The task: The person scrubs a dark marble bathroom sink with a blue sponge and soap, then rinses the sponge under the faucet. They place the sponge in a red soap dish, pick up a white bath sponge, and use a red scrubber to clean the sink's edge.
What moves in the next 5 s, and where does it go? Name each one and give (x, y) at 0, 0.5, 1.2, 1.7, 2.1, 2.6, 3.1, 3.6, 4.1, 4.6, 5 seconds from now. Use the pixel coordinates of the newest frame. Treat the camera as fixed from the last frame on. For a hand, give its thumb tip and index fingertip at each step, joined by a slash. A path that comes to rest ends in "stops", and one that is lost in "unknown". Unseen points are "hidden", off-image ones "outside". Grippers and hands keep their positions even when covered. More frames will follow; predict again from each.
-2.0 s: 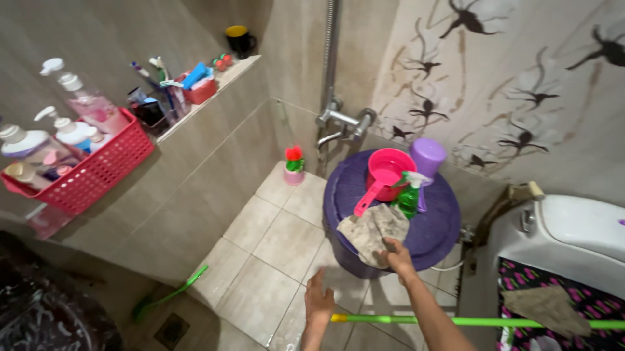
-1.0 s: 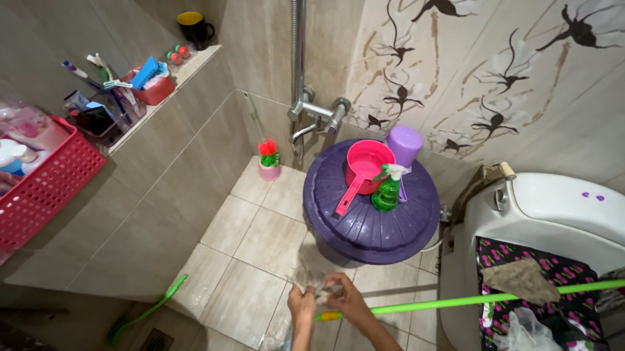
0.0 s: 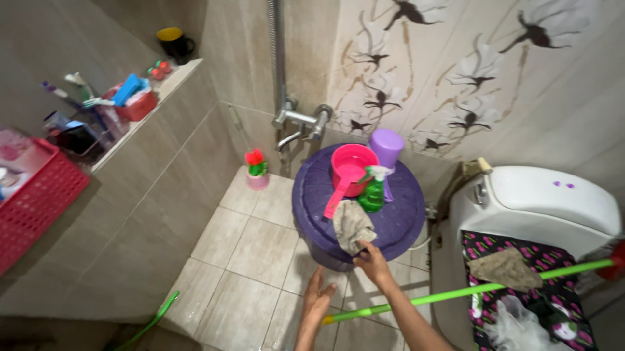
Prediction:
grey-beige cleaning cloth: (353, 226) (339, 223) stops
tan cleaning cloth: (505, 269) (505, 269) (505, 269) (505, 269) (505, 269) (492, 248) (502, 252) (509, 267) (509, 267) (509, 267) hidden
white mesh bath sponge: (517, 327) (517, 327) (501, 330) (490, 335) (479, 321) (465, 318) (472, 318) (475, 350) outside outside outside
left hand: (333, 286)/(318, 265) (391, 309)/(383, 288) (451, 321)/(441, 307) (456, 327)/(431, 318) (453, 318)/(443, 311) (442, 314)/(438, 310) (446, 317)/(441, 311) (453, 349)/(447, 341) outside outside outside
right hand: (353, 259)/(358, 238) (446, 310)/(453, 293) outside/(488, 341) outside/(475, 346) (491, 299)/(495, 283) (529, 236)/(517, 230) (531, 279)/(524, 268) outside/(467, 332) outside outside outside

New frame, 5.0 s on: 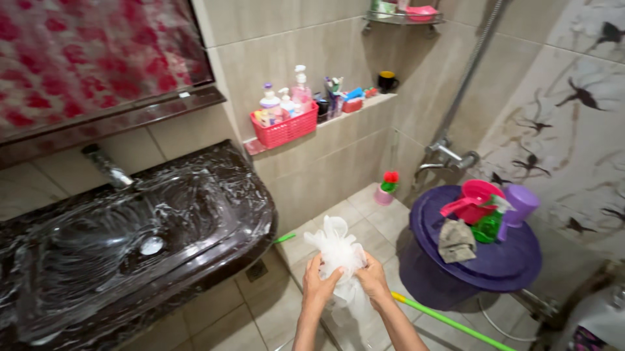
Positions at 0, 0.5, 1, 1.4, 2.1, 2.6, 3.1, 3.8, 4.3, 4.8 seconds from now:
white mesh bath sponge: (338, 253) (311, 232) (288, 199) (260, 181) (180, 155) (197, 225) (177, 234) stops
left hand: (343, 270)/(325, 253) (317, 244)/(297, 231) (298, 206)/(278, 199) (271, 186)/(251, 182) (174, 162)/(148, 153) (190, 226)/(169, 214) (231, 185)/(219, 171) (244, 165)/(238, 155) stops
right hand: (349, 269)/(347, 253) (320, 242)/(317, 226) (299, 202)/(296, 186) (272, 180)/(268, 165) (182, 160)/(179, 138) (200, 214)/(194, 194) (245, 172)/(242, 160) (269, 169)/(260, 158) (269, 168)/(259, 160) (263, 155)/(253, 147)

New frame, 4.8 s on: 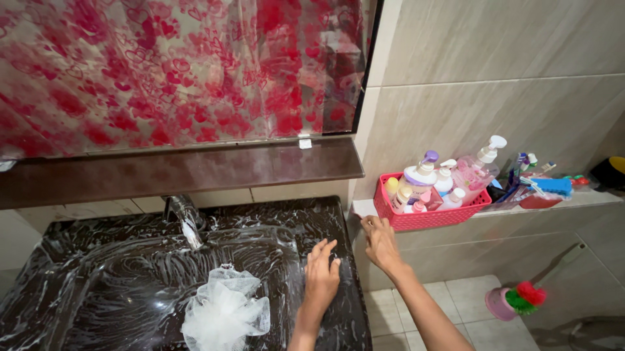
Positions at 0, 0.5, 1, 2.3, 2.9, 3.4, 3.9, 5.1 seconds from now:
red rectangular scrubber: (348, 217) (326, 220) (321, 222) (323, 209) (320, 218) (310, 200) (310, 221) (238, 205)
left hand: (337, 260)/(333, 241) (309, 252)/(308, 234) (319, 247)/(321, 229) (327, 230)/(322, 217) (324, 238)/(317, 224) (312, 216)/(307, 203) (315, 245)/(312, 232) (246, 223)/(237, 215)
right hand: (371, 239)/(362, 221) (351, 226)/(345, 209) (340, 251)/(329, 228) (333, 230)/(328, 215) (329, 243)/(325, 225) (316, 220)/(312, 204) (316, 245)/(312, 229) (247, 225)/(238, 210)

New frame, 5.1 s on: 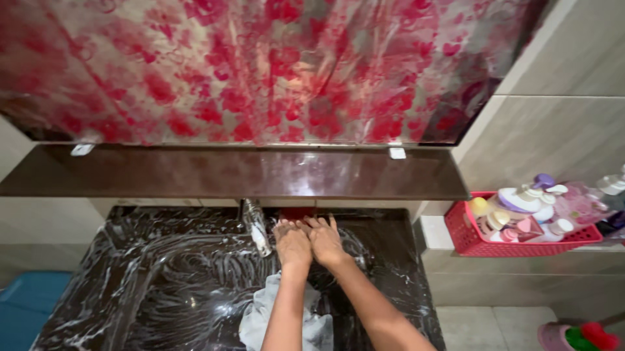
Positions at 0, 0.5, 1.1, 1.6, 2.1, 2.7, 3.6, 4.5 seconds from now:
red rectangular scrubber: (297, 214) (317, 214) (301, 214) (291, 218) (332, 219) (282, 214) (378, 238) (387, 258)
left hand: (302, 232)/(291, 222) (320, 238)/(314, 223) (306, 240)/(295, 225) (294, 242)/(287, 230) (335, 239)/(329, 229) (290, 235)/(286, 228) (385, 262)/(379, 253) (391, 286)/(384, 263)
right hand: (307, 237)/(297, 220) (324, 236)/(317, 223) (313, 235)/(306, 221) (300, 237)/(293, 227) (339, 237)/(335, 225) (297, 234)/(289, 221) (385, 255)/(382, 246) (389, 285)/(386, 265)

